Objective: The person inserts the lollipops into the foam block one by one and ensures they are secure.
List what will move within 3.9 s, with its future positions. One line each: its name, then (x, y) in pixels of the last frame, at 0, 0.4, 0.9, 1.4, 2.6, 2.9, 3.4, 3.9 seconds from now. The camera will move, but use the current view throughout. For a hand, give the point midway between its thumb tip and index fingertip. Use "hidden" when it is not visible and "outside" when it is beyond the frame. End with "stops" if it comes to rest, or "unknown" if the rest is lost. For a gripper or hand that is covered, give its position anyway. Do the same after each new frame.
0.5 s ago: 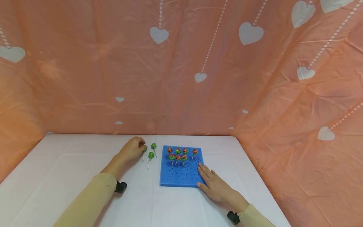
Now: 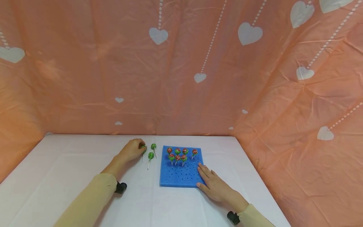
green and red wrapped lollipop: (145, 149) (145, 148) (145, 145) (145, 141) (169, 140) (175, 142) (184, 144) (190, 150)
left hand: (143, 147) (144, 147) (143, 144) (143, 140) (166, 140) (173, 141) (183, 144) (189, 150)

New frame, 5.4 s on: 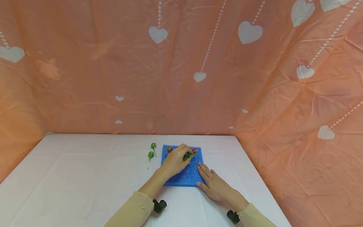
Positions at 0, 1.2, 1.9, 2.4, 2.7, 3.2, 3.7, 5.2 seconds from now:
left hand: (190, 157) (190, 159) (186, 153) (170, 147) (160, 146) (149, 149) (149, 154) (148, 150)

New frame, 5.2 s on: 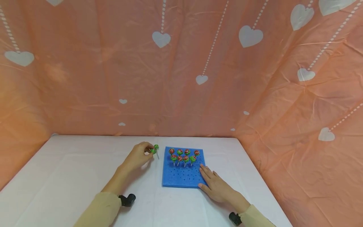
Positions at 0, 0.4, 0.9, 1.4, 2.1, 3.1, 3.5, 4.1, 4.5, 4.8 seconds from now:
green and red wrapped lollipop: (153, 151) (154, 150) (161, 152) (167, 157) (171, 160) (172, 162) stops
left hand: (151, 151) (152, 149) (158, 152) (164, 157) (168, 161) (169, 163) (170, 164) (170, 165) (171, 165) (169, 161)

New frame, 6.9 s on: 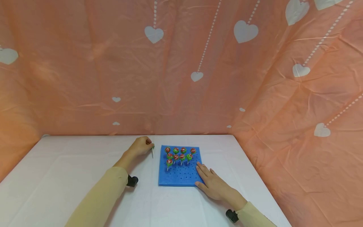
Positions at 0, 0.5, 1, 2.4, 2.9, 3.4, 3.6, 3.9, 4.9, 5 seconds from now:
green and red wrapped lollipop: (152, 146) (152, 146) (151, 145) (155, 143) (163, 144) (173, 149) (175, 152) (178, 158) (180, 162) (180, 162)
left hand: (150, 145) (150, 145) (149, 144) (153, 143) (161, 145) (172, 151) (174, 153) (177, 159) (177, 164) (177, 164)

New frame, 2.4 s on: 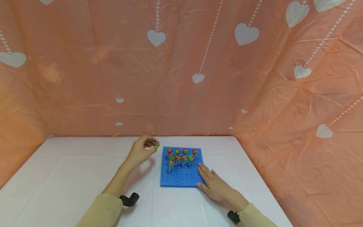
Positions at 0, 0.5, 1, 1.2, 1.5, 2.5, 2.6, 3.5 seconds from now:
green and red wrapped lollipop: (157, 144) (165, 145) (175, 150) (177, 153) (180, 158) (181, 162) stops
left hand: (155, 144) (163, 145) (173, 151) (176, 154) (178, 160) (179, 165) stops

